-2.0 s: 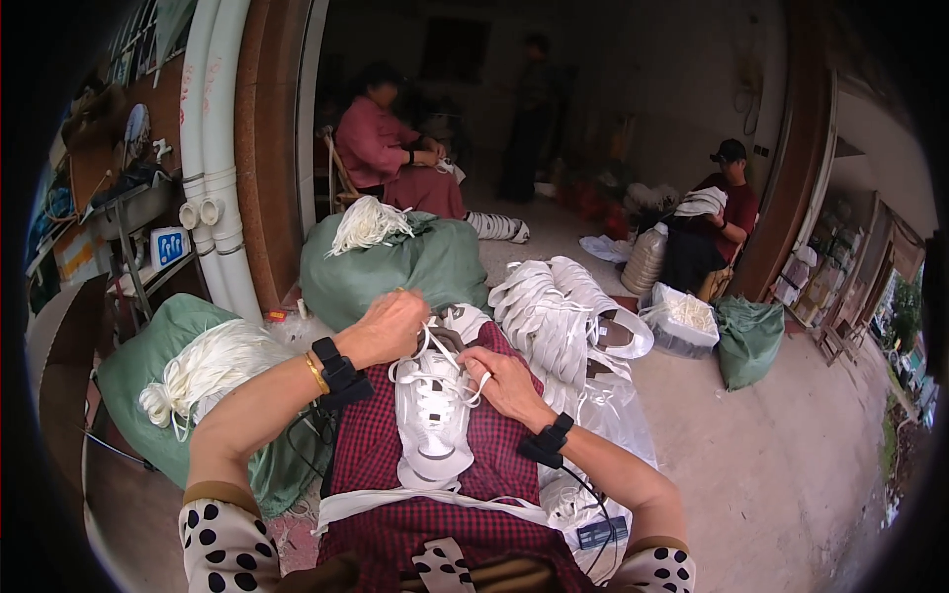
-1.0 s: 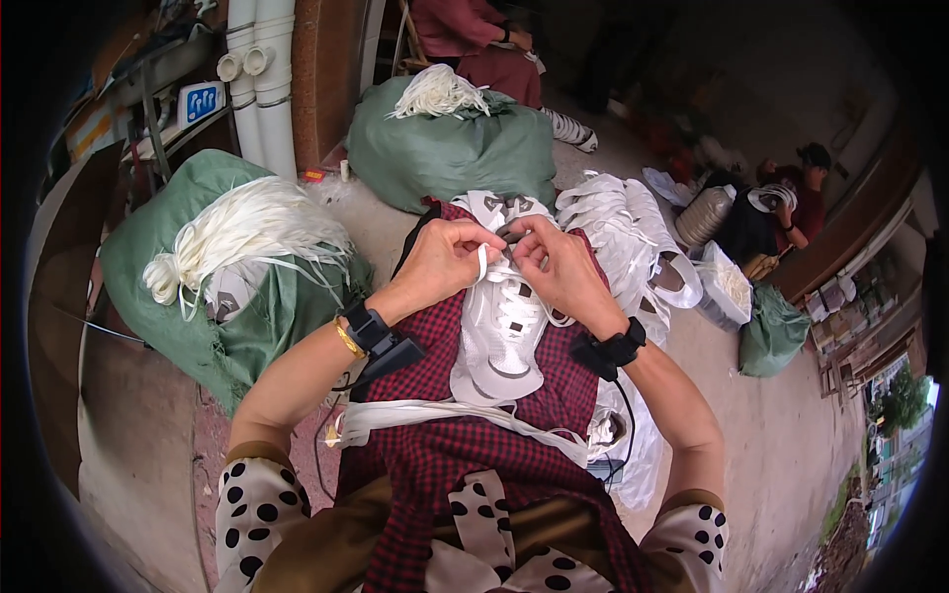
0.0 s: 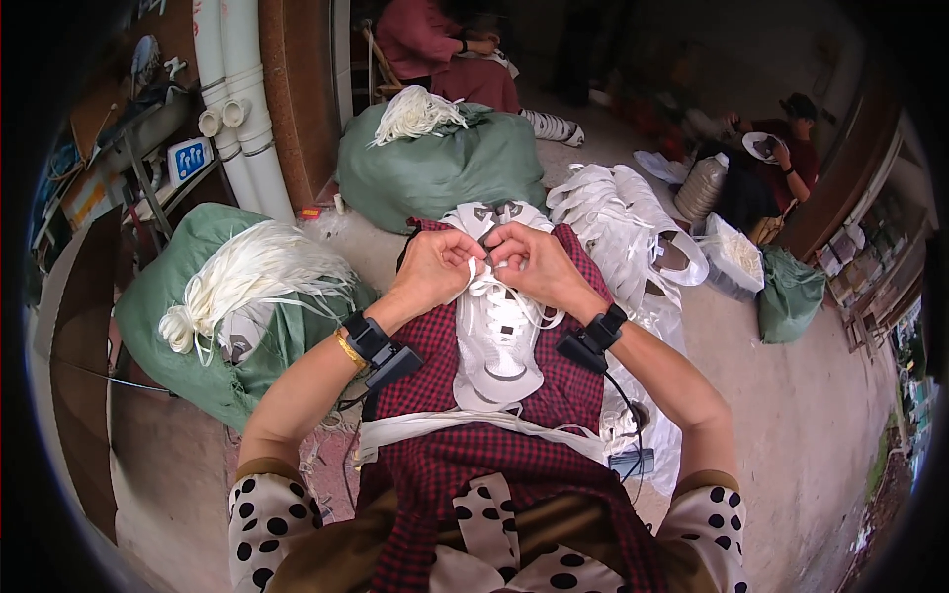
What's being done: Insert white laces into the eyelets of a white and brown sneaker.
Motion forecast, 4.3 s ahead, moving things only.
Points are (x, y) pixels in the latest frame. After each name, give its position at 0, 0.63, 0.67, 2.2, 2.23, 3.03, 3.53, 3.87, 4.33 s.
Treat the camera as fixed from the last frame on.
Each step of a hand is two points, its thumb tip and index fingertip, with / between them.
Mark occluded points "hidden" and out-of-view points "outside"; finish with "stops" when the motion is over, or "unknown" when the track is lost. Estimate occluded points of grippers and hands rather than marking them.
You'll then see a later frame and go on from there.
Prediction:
white and brown sneaker upper: (497, 326) (500, 321) (500, 321) (616, 286) (598, 283) hidden hidden hidden hidden
white shoelace: (501, 296) (508, 285) (508, 285) (662, 270) (646, 269) hidden hidden hidden hidden
white and brown sneaker upper: hidden hidden hidden (345, 143) (323, 153) (504, 310) (502, 323) (505, 321) (509, 316)
left hand: (481, 263)/(481, 260) (457, 262)/(466, 246) (454, 264)/(465, 245) (254, 145)/(269, 139) (245, 154)/(261, 146) (479, 215)/(463, 219) (480, 248)/(477, 237) (493, 243)/(479, 238) (518, 334)/(513, 326)
right hand: (499, 271)/(494, 246) (573, 261)/(570, 248) (559, 258)/(556, 244) (655, 236)/(644, 231) (642, 225)/(632, 228) (530, 296)/(530, 246) (506, 329)/(515, 268) (525, 338)/(529, 293) (535, 407)/(539, 410)

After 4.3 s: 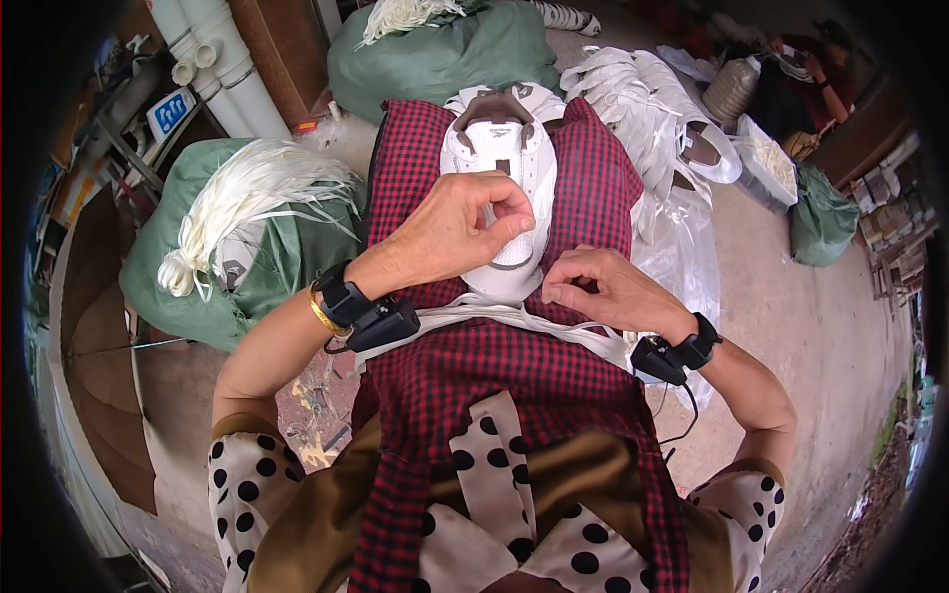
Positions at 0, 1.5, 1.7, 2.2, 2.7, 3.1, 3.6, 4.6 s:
white shoelace: hidden (508, 130) (600, 290) (512, 221) (547, 202) (554, 210) (542, 210) (508, 213)
left hand: (521, 215)/(517, 207) (219, 47)/(235, 121) (568, 255)/(548, 257) (509, 223)/(500, 237) (477, 206)/(471, 204) (481, 215)/(470, 211) (479, 214)/(468, 211) (487, 218)/(480, 212)
right hand: (547, 303)/(552, 306) (708, 232)/(711, 236) (679, 185)/(676, 169) (516, 231)/(512, 223) (530, 202)/(528, 198) (540, 213)/(537, 206) (533, 214)/(533, 207) (519, 218)/(519, 203)

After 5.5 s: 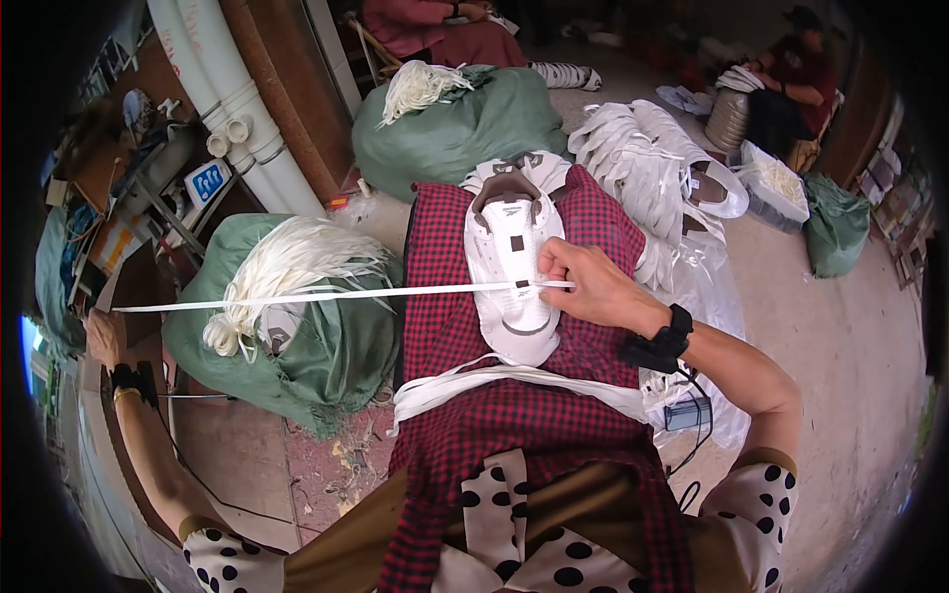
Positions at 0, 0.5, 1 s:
white shoelace: (445, 289) (527, 283) (520, 284)
left hand: (160, 275)/(156, 273) (479, 298)/(484, 277) (465, 298)/(476, 286)
right hand: (546, 292)/(550, 270) (618, 258)/(612, 246) (577, 290)/(573, 279)

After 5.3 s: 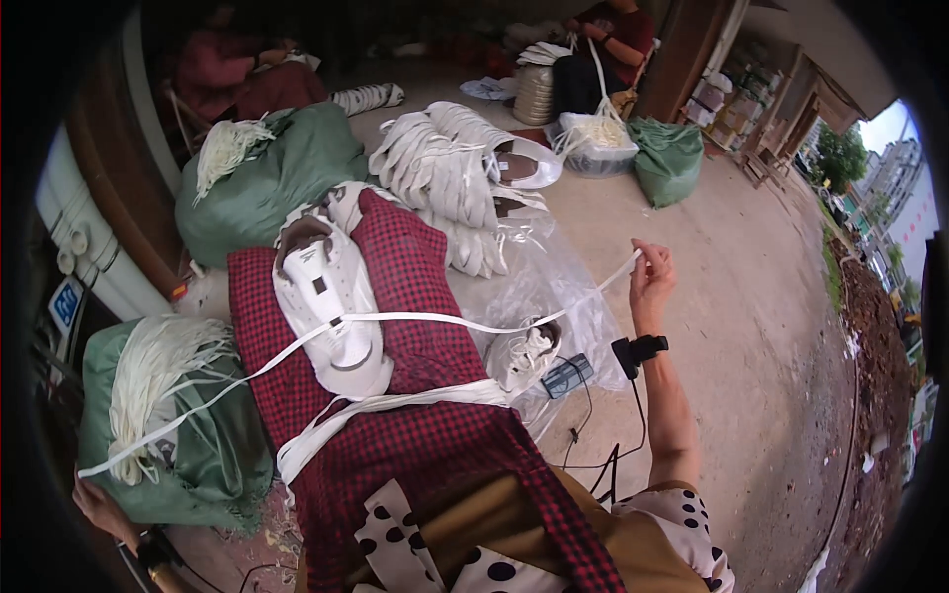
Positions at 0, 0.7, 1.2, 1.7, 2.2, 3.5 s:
right hand: (638, 257)/(632, 245) (376, 291)/(366, 287) (377, 303)/(379, 300) (369, 306)/(368, 303) (365, 309)/(358, 297) (356, 297)/(371, 293)

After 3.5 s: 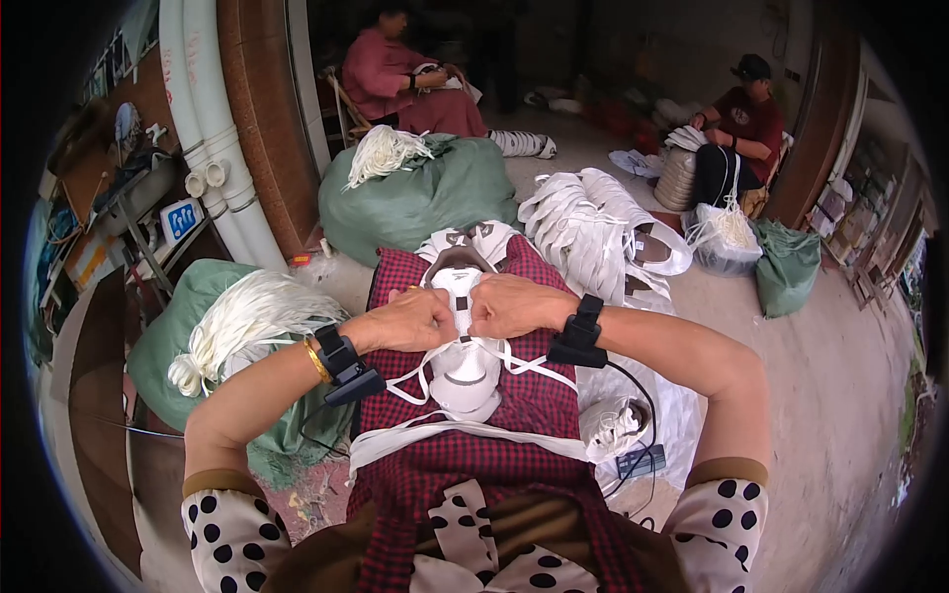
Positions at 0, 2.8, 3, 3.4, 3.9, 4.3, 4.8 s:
white shoelace: (466, 344) (475, 334) (474, 331) (470, 312) (468, 306) (463, 307) (450, 293)
right hand: (484, 329)/(498, 330) (506, 329)/(496, 320) (500, 290)/(485, 261) (459, 244)/(467, 263) (472, 248)/(478, 266) (469, 246)/(476, 264) (448, 245)/(456, 257)

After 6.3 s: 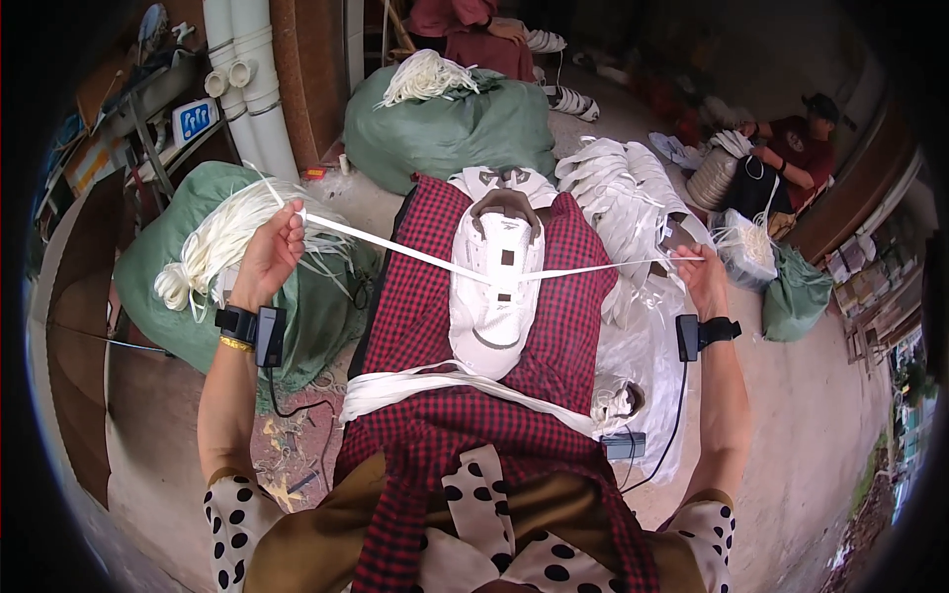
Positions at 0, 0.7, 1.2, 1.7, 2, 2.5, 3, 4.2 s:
white shoelace: (504, 279) (511, 284) (520, 284) (498, 284) (500, 286) (503, 287) (504, 298) (499, 285)
left hand: (280, 203)/(292, 203) (484, 304)/(493, 282) (507, 298)/(502, 301) (433, 273)/(433, 267) (461, 293)/(468, 278) (266, 245)/(270, 234) (91, 233)/(91, 214) (455, 280)/(465, 272)
right hand: (695, 241)/(684, 248) (539, 298)/(523, 274) (532, 298)/(522, 271) (544, 299)/(536, 275) (544, 292)/(542, 279) (669, 292)/(668, 286) (839, 316)/(843, 304) (531, 283)/(536, 281)

